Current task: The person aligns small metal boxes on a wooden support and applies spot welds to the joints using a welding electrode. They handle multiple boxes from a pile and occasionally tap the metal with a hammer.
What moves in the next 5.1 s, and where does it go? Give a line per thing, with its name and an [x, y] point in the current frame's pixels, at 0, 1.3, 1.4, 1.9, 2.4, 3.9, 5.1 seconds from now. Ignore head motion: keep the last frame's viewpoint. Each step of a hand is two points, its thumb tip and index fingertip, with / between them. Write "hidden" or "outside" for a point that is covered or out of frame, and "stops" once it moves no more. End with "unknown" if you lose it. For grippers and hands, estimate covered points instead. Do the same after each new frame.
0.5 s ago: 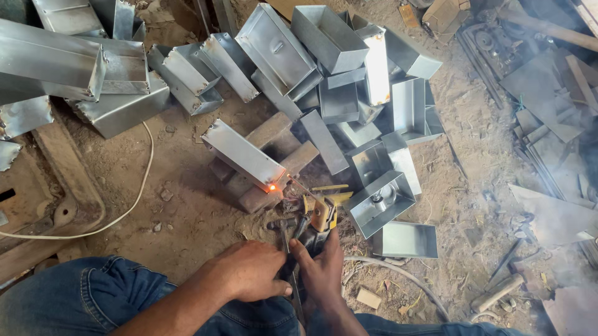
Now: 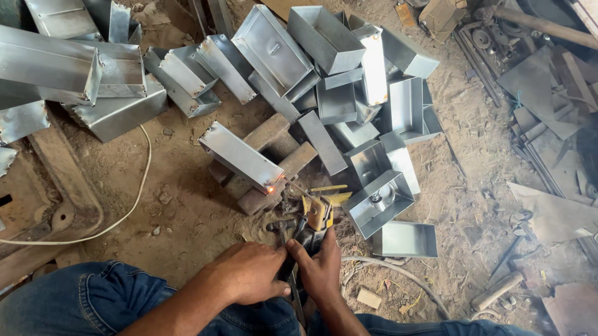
yellow and black welding electrode holder: [317, 222] [321, 222] [321, 223] [318, 218] [316, 215] [322, 214] [332, 219]
left hand: [286, 293]/[275, 263] [287, 291]/[279, 258] [287, 291]/[278, 259] [285, 287]/[275, 258] [286, 290]/[275, 261] [288, 288]/[279, 259] [233, 175]/[244, 160]
right hand: [291, 242]/[309, 224] [295, 243]/[312, 226] [293, 241]/[311, 223] [293, 237]/[314, 212] [292, 235]/[313, 217] [297, 233]/[314, 216] [303, 234]/[321, 219]

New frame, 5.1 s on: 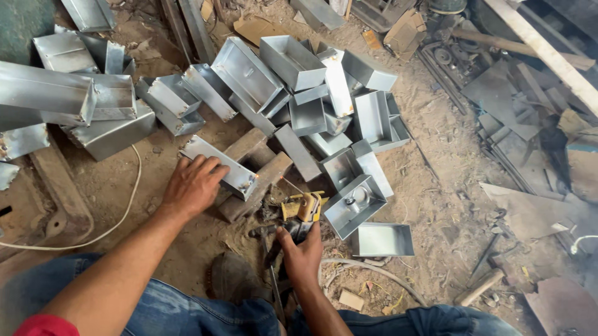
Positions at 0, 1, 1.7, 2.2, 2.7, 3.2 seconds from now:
small rectangular metal box: [221, 167] [219, 166] [215, 170] [229, 157] [230, 155] [228, 172]
left hand: [216, 182]/[225, 169] [220, 167]/[219, 168] [214, 181]/[210, 182] [235, 146]/[237, 147] [231, 178]/[235, 171] [232, 177]/[235, 175]

